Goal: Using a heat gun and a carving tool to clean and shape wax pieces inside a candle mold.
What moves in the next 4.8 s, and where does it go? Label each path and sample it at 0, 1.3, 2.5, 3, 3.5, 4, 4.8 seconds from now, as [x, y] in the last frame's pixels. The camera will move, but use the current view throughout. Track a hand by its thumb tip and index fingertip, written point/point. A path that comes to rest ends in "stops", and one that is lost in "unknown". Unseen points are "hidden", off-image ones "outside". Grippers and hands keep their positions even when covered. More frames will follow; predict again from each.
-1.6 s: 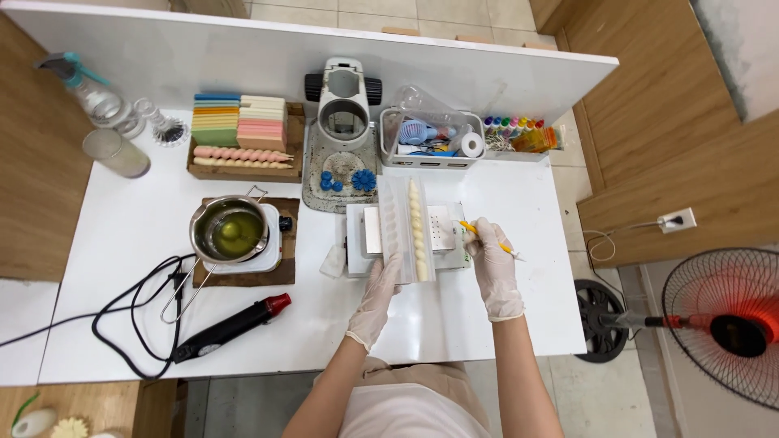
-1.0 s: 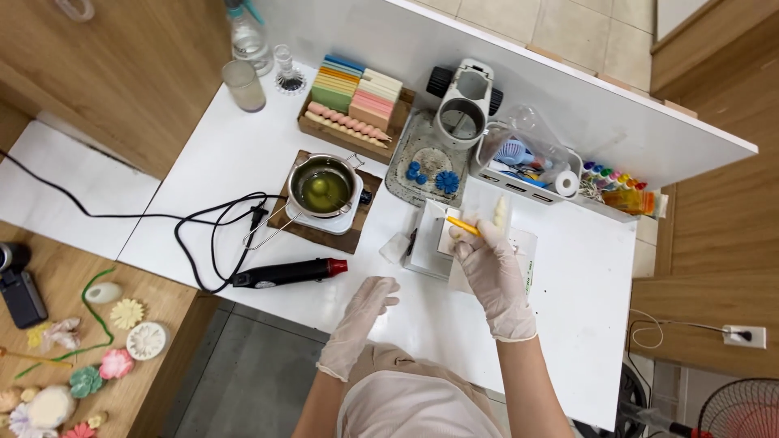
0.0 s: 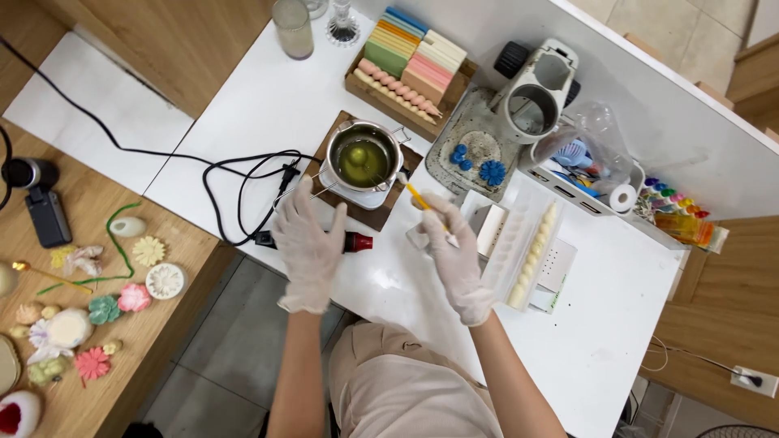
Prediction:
yellow carving tool: [426, 207] [384, 213] [389, 204] [382, 212] [385, 218] [403, 229] [555, 290]
left hand: [340, 205]/[306, 179] [321, 196]/[314, 167] [352, 218]/[333, 192] [358, 214]/[343, 205] [359, 215]/[345, 207] [359, 214]/[345, 206] [392, 222]/[364, 189]
right hand: [429, 216]/[426, 198] [374, 217]/[367, 201] [394, 203]/[383, 192] [378, 220]/[382, 198] [382, 224]/[383, 202] [398, 234]/[402, 213] [569, 290]/[547, 277]

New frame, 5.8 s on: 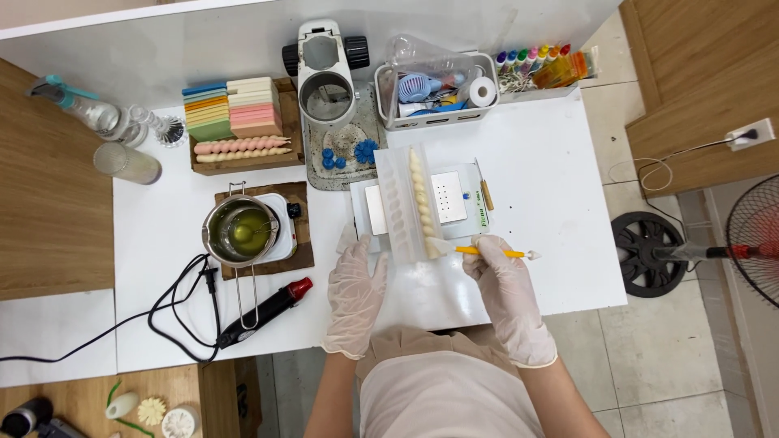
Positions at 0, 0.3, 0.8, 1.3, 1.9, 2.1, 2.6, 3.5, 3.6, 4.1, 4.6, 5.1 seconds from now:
yellow carving tool: [489, 252] [513, 235] [511, 197] [489, 199] [481, 204] [480, 205] [482, 211] [475, 207] [471, 209] [463, 229] stops
left hand: [385, 259]/[365, 237] [400, 258]/[382, 233] [414, 256]/[385, 241] [409, 248]/[410, 254] [409, 245]/[409, 241] [406, 245]/[406, 246] [406, 245]/[405, 248] [408, 246]/[410, 241] stops
right hand: [485, 240]/[476, 247] [509, 224]/[493, 223] [500, 184]/[495, 190] [472, 188]/[474, 194] [467, 196]/[465, 198] [465, 199]/[464, 200] [467, 203]/[464, 207] [458, 195]/[459, 203] [454, 198]/[454, 208] [447, 214]/[450, 215] stops

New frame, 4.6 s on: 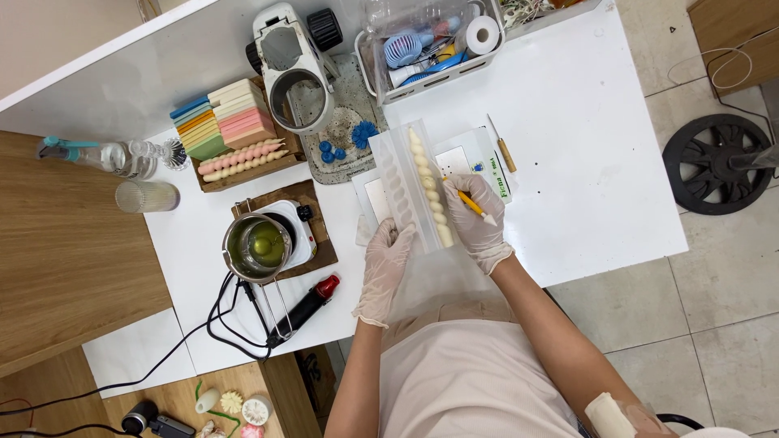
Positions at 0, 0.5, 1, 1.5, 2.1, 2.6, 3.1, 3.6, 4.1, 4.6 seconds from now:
yellow carving tool: [466, 200] [467, 200] [470, 190] [472, 183] [476, 186] [477, 188] [481, 190] [504, 197] [432, 217] [292, 247]
steel melting pot with wire handle: [257, 247] [257, 247] [257, 247] [257, 247] [257, 247] [257, 247] [257, 247] [257, 247] [257, 247] [253, 227]
left hand: [411, 227]/[415, 223] [410, 225]/[414, 221] [409, 224]/[413, 221] [411, 224]/[413, 220] [412, 225]/[415, 225] [410, 224]/[412, 226] [409, 224]/[412, 224] [409, 232]/[411, 226] [385, 264]/[393, 258] [240, 290]/[236, 283]
right hand: [448, 188]/[452, 186] [447, 188]/[451, 186] [448, 178]/[452, 176] [453, 174]/[454, 173] [456, 179]/[456, 182] [457, 183]/[455, 182] [461, 186]/[459, 183] [483, 190]/[480, 192] [425, 209]/[420, 214] [276, 245]/[280, 246]

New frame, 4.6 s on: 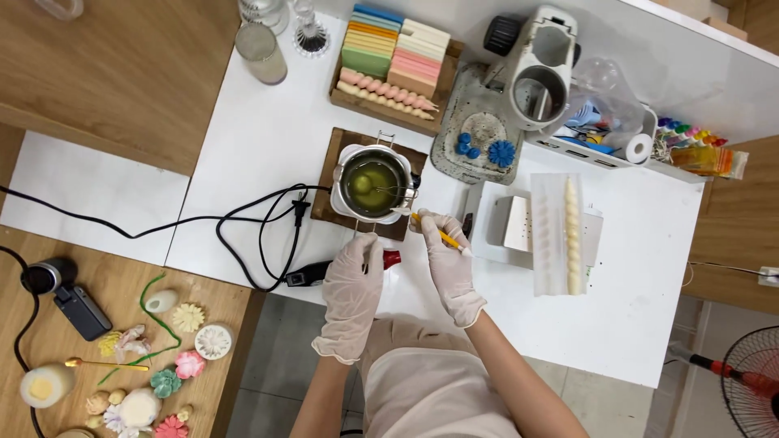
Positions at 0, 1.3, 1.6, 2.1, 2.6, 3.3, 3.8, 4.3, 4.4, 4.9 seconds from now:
yellow carving tool: [438, 232] [489, 251] [563, 271] [601, 334] [615, 302] [645, 218] [639, 263] [627, 263] [625, 261] [621, 261]
clear mold with twisted cream candle: [559, 234] [559, 234] [559, 234] [560, 234] [541, 245] [524, 241] [537, 225] [545, 229] stops
left hand: [375, 246]/[370, 236] [423, 247]/[420, 240] [463, 247]/[459, 237] [567, 172]/[549, 149] [518, 202]/[507, 196] [499, 273]/[493, 266] [521, 273]/[517, 262] [523, 280]/[519, 276] [522, 280]/[518, 277] [525, 280]/[523, 271]
right hand: [425, 222]/[419, 223] [494, 237]/[474, 241] [567, 258]/[542, 251] [604, 318]/[588, 313] [613, 286]/[600, 283] [648, 202]/[632, 188] [633, 240]/[624, 238] [617, 243]/[605, 248] [616, 243]/[604, 246] [610, 246]/[601, 244]

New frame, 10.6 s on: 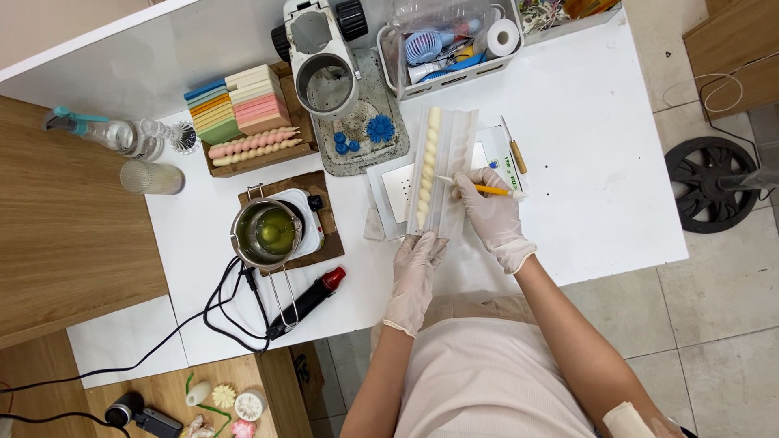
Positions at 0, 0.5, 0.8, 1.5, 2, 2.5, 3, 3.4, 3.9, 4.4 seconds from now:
yellow carving tool: [482, 187] [480, 189] [481, 190] [482, 194] [487, 189] [483, 187] [482, 181] [484, 187] [487, 185] [504, 178]
right hand: [459, 177]/[457, 186] [458, 180]/[456, 187] [457, 180]/[457, 191] [458, 186]/[458, 197] [463, 180]/[461, 187] [460, 176]/[458, 186] [459, 172]/[459, 182] [458, 180]/[459, 191] [460, 177]/[463, 187] [478, 169]/[474, 176]

